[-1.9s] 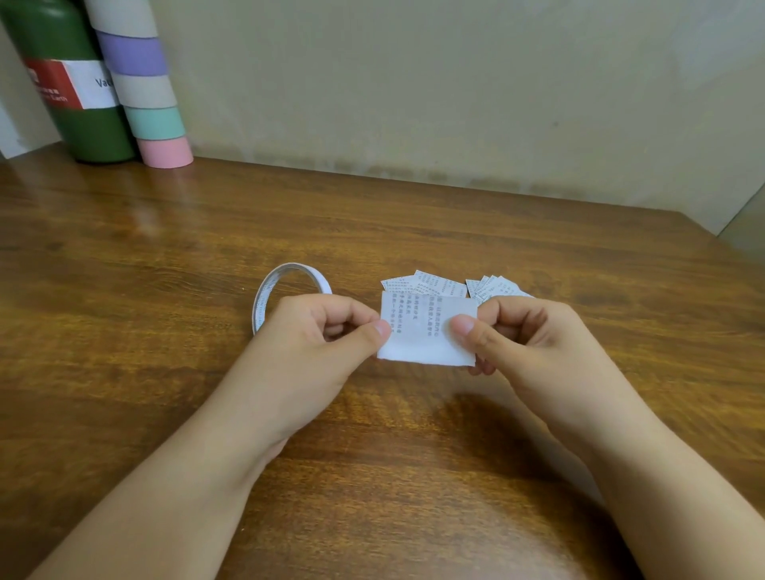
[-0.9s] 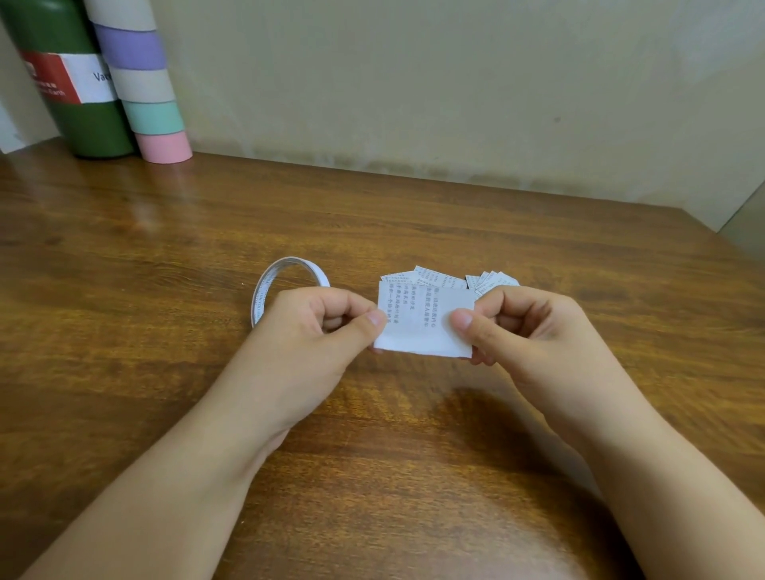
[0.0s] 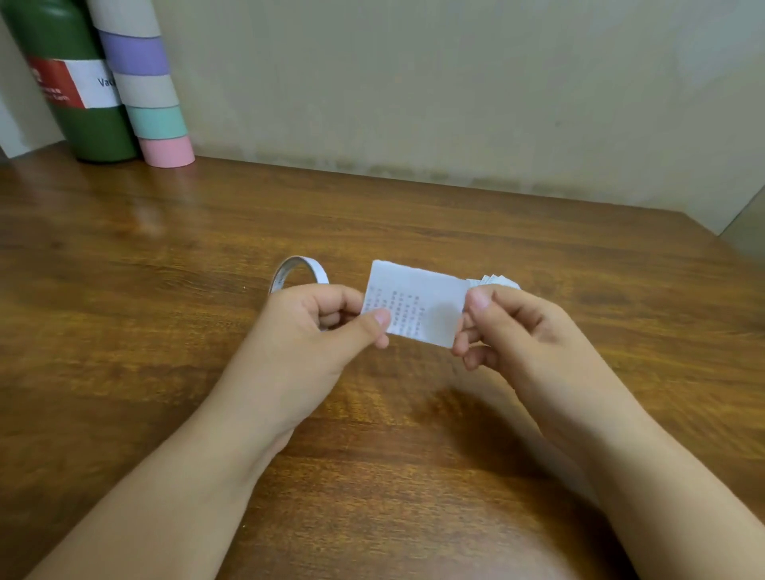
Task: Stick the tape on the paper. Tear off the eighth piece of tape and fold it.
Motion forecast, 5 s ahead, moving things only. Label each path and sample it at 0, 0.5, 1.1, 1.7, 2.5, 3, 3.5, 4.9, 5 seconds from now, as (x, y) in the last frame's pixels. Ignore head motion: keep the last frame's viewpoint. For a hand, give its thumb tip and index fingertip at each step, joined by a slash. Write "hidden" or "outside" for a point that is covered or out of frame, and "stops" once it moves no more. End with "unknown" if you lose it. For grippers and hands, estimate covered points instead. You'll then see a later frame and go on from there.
printed paper slip: (415, 304) (423, 312) (422, 391) (424, 393) (425, 394) (423, 396) (425, 397) hidden hidden
thin white tape roll: (299, 297) (297, 297) (298, 320) (296, 319) (296, 320) (296, 320) (297, 321) (377, 307) (371, 297)
left hand: (389, 310)/(388, 337) (392, 309)/(395, 333) (406, 368)/(391, 382) (412, 370)/(392, 375) (410, 370)/(391, 373) (408, 370)/(392, 374) (408, 371)/(392, 374) (388, 306)/(396, 332) (393, 308)/(397, 332)
right hand: (453, 283)/(448, 332) (444, 312)/(469, 357) (442, 370)/(470, 394) (409, 369)/(445, 361) (405, 379)/(439, 361) (411, 374)/(437, 358) (427, 359)/(445, 363) (412, 287)/(403, 258) (416, 280)/(408, 251)

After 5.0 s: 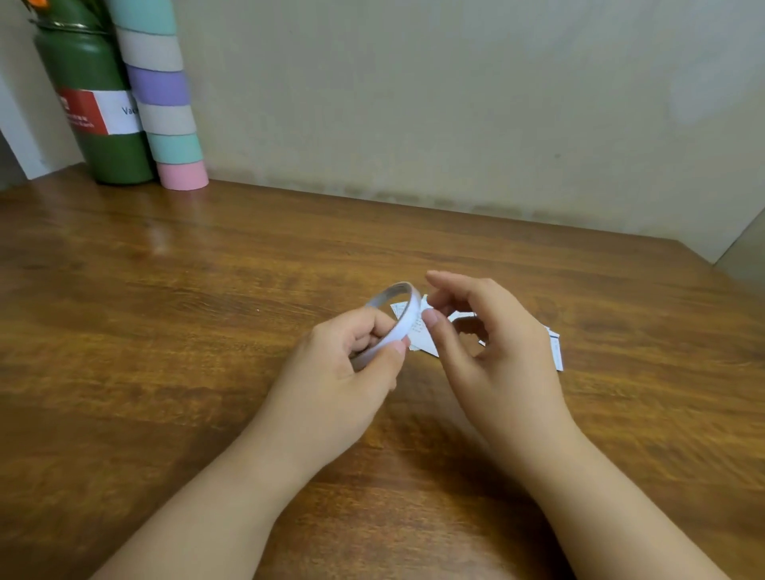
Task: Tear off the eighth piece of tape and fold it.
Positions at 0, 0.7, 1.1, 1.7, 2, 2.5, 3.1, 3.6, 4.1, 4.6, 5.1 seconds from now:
thin white tape roll: (386, 325) (379, 324) (377, 326) (379, 331) (378, 333) (353, 351) (383, 325) (338, 291) (354, 310) (364, 325) (362, 324)
small piece of tape: hidden hidden hidden hidden hidden (393, 338) (452, 258) (429, 268) (399, 275) (381, 294) (375, 297)
left hand: (406, 336)/(412, 360) (396, 328)/(413, 355) (392, 328)/(405, 355) (395, 331)/(402, 361) (396, 334)/(406, 360) (398, 339)/(387, 359) (397, 317)/(405, 291) (398, 365)/(450, 318) (378, 341)/(422, 283) (373, 315)/(387, 295) (363, 308)/(383, 305)
right hand: (429, 310)/(421, 281) (405, 330)/(411, 324) (405, 323)/(398, 292) (400, 330)/(396, 292) (400, 331)/(403, 326) (393, 345)/(396, 349) (447, 301)/(440, 257) (464, 296)/(420, 270) (441, 315)/(394, 270) (444, 339)/(380, 282) (465, 337)/(386, 287)

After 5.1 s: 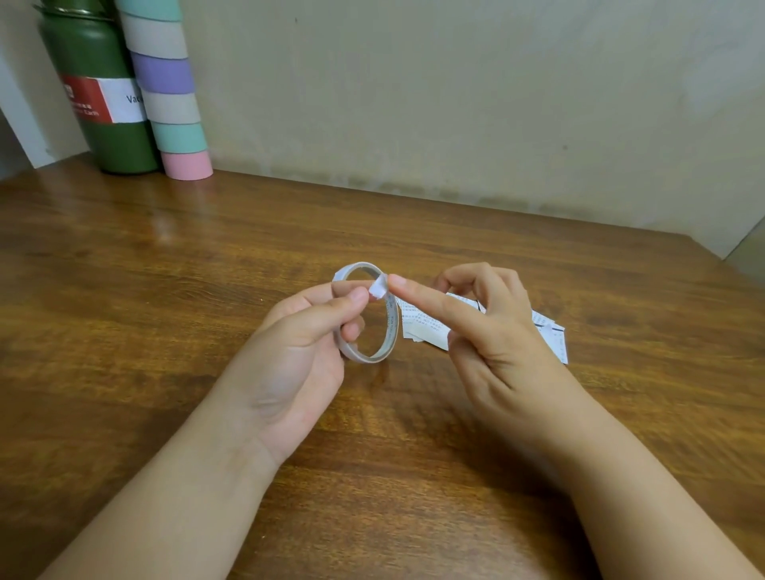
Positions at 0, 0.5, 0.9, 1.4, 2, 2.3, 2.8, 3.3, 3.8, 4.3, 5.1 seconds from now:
thin white tape roll: (366, 312) (366, 287) (380, 288) (391, 296) (393, 305) (394, 308) (396, 309) (396, 313) (395, 313) (395, 318) (397, 320)
small piece of tape: (379, 286) (423, 295) (435, 298) (442, 297) (441, 300) (440, 300) (441, 307) stops
left hand: (367, 297)/(387, 294) (410, 303)/(443, 285) (420, 332)/(454, 295) (432, 347)/(454, 285) (432, 336)/(462, 298) (433, 338)/(461, 299) (427, 343)/(462, 309) (421, 333)/(461, 307) (429, 352)/(459, 314) (427, 343)/(463, 307) (417, 334)/(458, 309)
right hand: (469, 328)/(391, 276) (437, 304)/(430, 299) (436, 311)/(436, 310) (433, 309)/(430, 307) (437, 310)/(431, 314) (434, 309)/(434, 317) (435, 317)/(434, 327) (435, 313)/(434, 323) (432, 323)/(433, 329) stops

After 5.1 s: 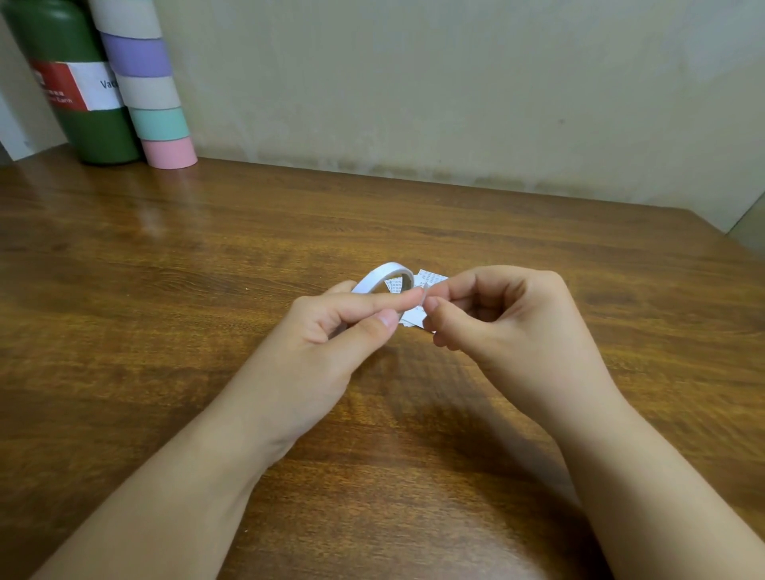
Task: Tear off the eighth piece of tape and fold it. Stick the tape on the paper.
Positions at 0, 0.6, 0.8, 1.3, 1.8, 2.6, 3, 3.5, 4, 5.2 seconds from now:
thin white tape roll: (379, 303) (382, 313) (381, 305) (381, 306) (380, 313) (358, 304) (347, 313) (334, 296) (269, 290) (280, 305)
small piece of tape: (424, 292) (424, 292) (424, 292) (422, 294) (424, 294) (399, 285) (356, 228) (368, 236) (372, 268) (389, 323)
printed paper slip: (417, 313) (417, 313) (417, 313) (417, 313) (417, 313) (417, 313) (417, 313) (430, 307) (437, 307) (434, 377)
white tape backing scrap: hidden hidden hidden hidden hidden (511, 261) (530, 299) hidden hidden hidden
left hand: (400, 317)/(443, 289) (398, 312)/(431, 303) (402, 319)/(442, 290) (401, 316)/(443, 289) (398, 309)/(442, 284) (375, 286)/(410, 281) (331, 274)/(364, 218) (322, 299)/(374, 234) (339, 300)/(382, 265) (364, 341)/(399, 313)
right hand: (419, 304)/(419, 312) (418, 300)/(421, 311) (417, 304)/(417, 311) (417, 309)/(418, 313) (421, 311)/(429, 321) (515, 264)/(511, 279) (541, 293)/(540, 295) (448, 309)/(447, 286) (449, 294)/(439, 278) (400, 318)/(385, 313)

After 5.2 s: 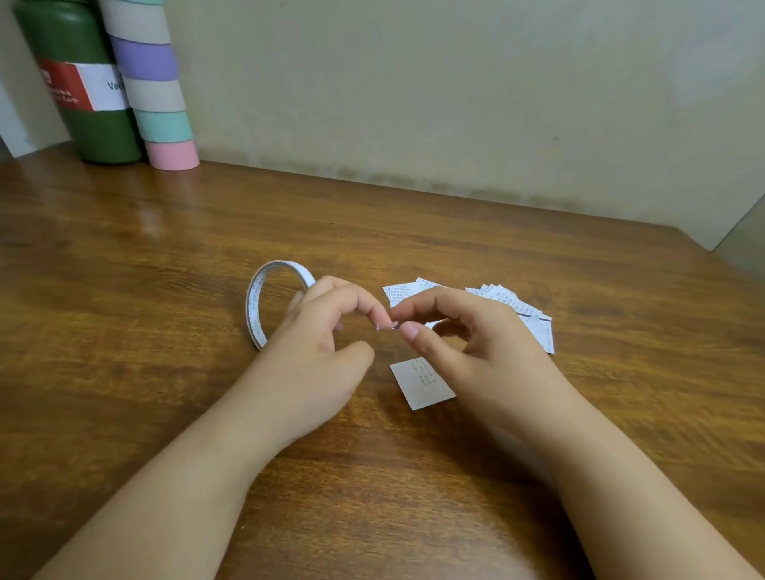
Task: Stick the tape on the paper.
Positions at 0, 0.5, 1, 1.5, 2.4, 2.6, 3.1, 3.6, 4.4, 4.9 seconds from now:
thin white tape roll: (282, 307) (283, 308) (285, 312) (322, 320) (324, 323) (326, 324) (330, 325) (331, 326) (316, 325) (318, 325)
small piece of tape: (387, 328) (388, 327) (420, 300) (430, 374) (431, 376) (431, 376) (434, 377) (433, 377) stops
left hand: (362, 345)/(398, 319) (367, 345)/(395, 331) (408, 327)/(413, 289) (414, 374)/(423, 385) (416, 376)/(423, 393) (416, 377)/(434, 377) (425, 379)/(450, 362) (426, 382)/(448, 360) (411, 385)/(431, 385) (418, 379)/(412, 402)
right hand: (398, 323)/(384, 318) (399, 331)/(399, 336) (433, 308)/(424, 320) (455, 356)/(435, 382) (454, 361)/(434, 385) (454, 363)/(435, 386) (449, 360)/(442, 387) (462, 351)/(438, 368) (471, 362)/(435, 379) (456, 351)/(440, 362)

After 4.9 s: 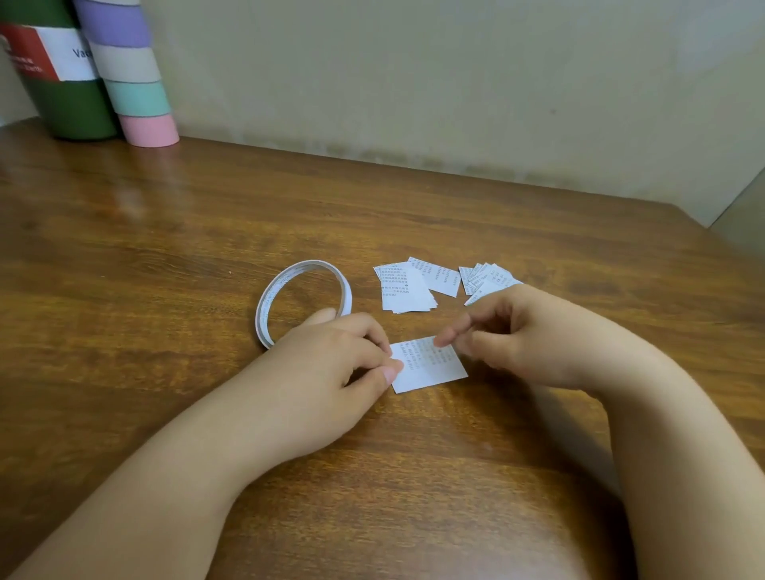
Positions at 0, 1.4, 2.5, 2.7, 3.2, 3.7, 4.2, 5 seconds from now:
printed paper slip: (428, 364) (409, 359) (390, 364) (390, 366) (407, 371) (423, 376) (440, 382) hidden
printed paper slip: (405, 288) (407, 280) (428, 353) stops
left hand: (410, 360)/(403, 384) (394, 341)/(392, 359) (401, 363)/(413, 363) (398, 359)/(412, 361) (398, 357)/(409, 360) (400, 360)/(420, 352) (398, 352)/(417, 355) (398, 350)/(415, 353)
right hand: (450, 331)/(432, 342) (404, 301)/(387, 244) (436, 334)/(445, 349) (434, 335)/(441, 349) (432, 338)/(439, 350) (431, 337)/(438, 349) (442, 328)/(455, 346) (443, 338)/(453, 354)

